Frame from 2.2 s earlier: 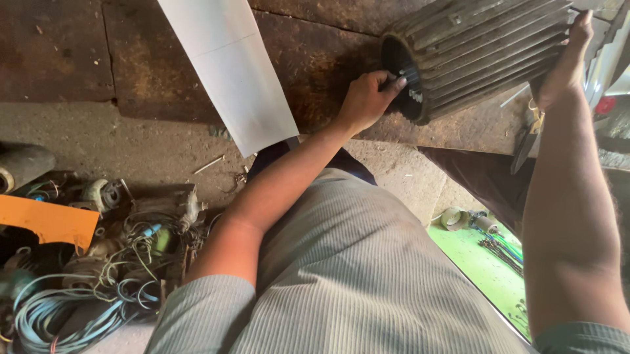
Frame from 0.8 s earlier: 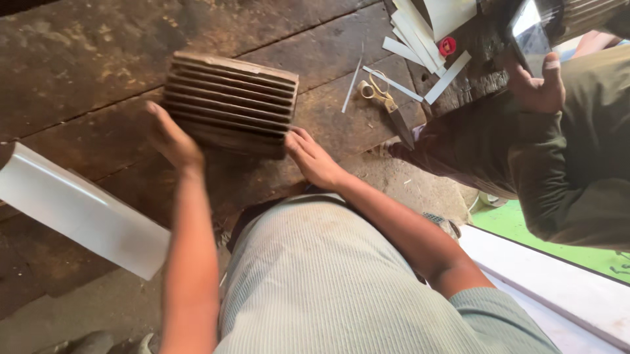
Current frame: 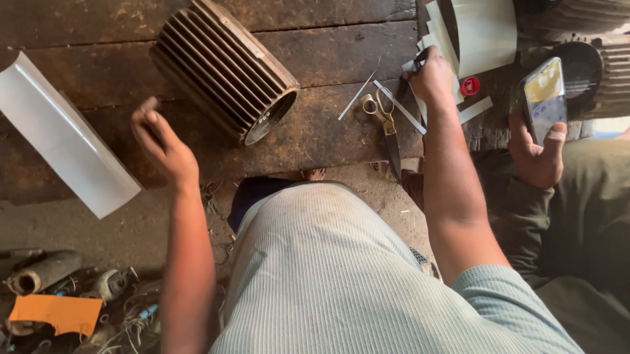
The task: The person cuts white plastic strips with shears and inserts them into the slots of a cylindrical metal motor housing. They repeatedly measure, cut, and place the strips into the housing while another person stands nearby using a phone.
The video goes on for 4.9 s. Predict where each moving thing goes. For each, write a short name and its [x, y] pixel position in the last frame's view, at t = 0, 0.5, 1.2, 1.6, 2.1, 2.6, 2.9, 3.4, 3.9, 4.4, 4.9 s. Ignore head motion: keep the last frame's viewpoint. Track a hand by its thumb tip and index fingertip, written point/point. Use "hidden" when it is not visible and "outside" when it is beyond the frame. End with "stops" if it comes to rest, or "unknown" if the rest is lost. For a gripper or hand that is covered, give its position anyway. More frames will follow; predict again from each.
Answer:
white plastic strip: [413, 65] [313, 156] [341, 178] [343, 165] [312, 202] [313, 193] [291, 182] [291, 184] [307, 178] [304, 183] [319, 173]
left hand: [149, 113]/[154, 101] [293, 158]/[290, 140] [333, 175]/[335, 167] [342, 174]/[341, 158] [314, 184]/[315, 177] [305, 197]/[303, 179] [272, 182]/[262, 167] [273, 186]/[267, 175] [303, 181]/[306, 168] [303, 177]/[304, 171] [319, 177]/[320, 168]
right hand: [403, 73]/[424, 51] [345, 139]/[341, 126] [342, 183]/[343, 174] [351, 167]/[354, 160] [324, 187]/[329, 178] [313, 195]/[319, 190] [326, 192]/[328, 177] [338, 177]/[345, 156] [315, 180]/[326, 171] [310, 192]/[311, 182] [327, 178]/[331, 172]

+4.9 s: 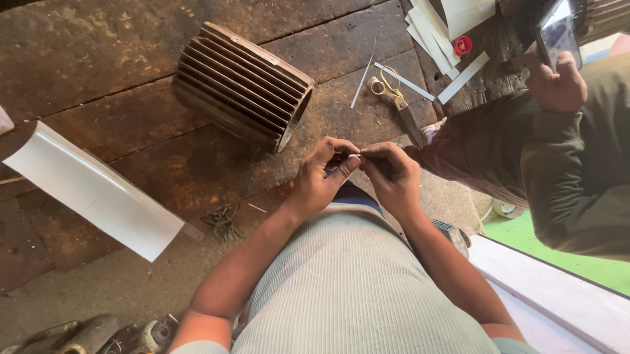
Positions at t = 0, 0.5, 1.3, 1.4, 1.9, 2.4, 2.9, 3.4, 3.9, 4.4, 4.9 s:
white plastic strip: [354, 157] [381, 141] [336, 110] [337, 110] [337, 110] [353, 111] [375, 133] [325, 107] [329, 114] [328, 113] [363, 87]
brass-handled shears: [399, 102] [399, 102] [397, 134] [391, 115] [396, 135] [390, 146] [406, 140] [389, 126] [383, 118] [391, 126] [391, 100]
left hand: [356, 160]/[355, 151] [378, 130]/[382, 126] [359, 139]/[364, 123] [359, 139]/[364, 122] [360, 140]/[365, 126] [375, 141]/[376, 142] [376, 125]/[371, 119] [359, 118]/[359, 120] [352, 141]/[358, 123] [357, 137]/[358, 126] [352, 99]/[357, 93]
right hand: [362, 160]/[364, 154] [388, 137]/[389, 132] [376, 120]/[377, 112] [378, 115]/[378, 106] [377, 125]/[376, 114] [381, 118]/[376, 128] [381, 128]/[384, 123] [377, 119]/[383, 114] [373, 118]/[371, 106] [372, 118]/[370, 108] [376, 101]/[388, 78]

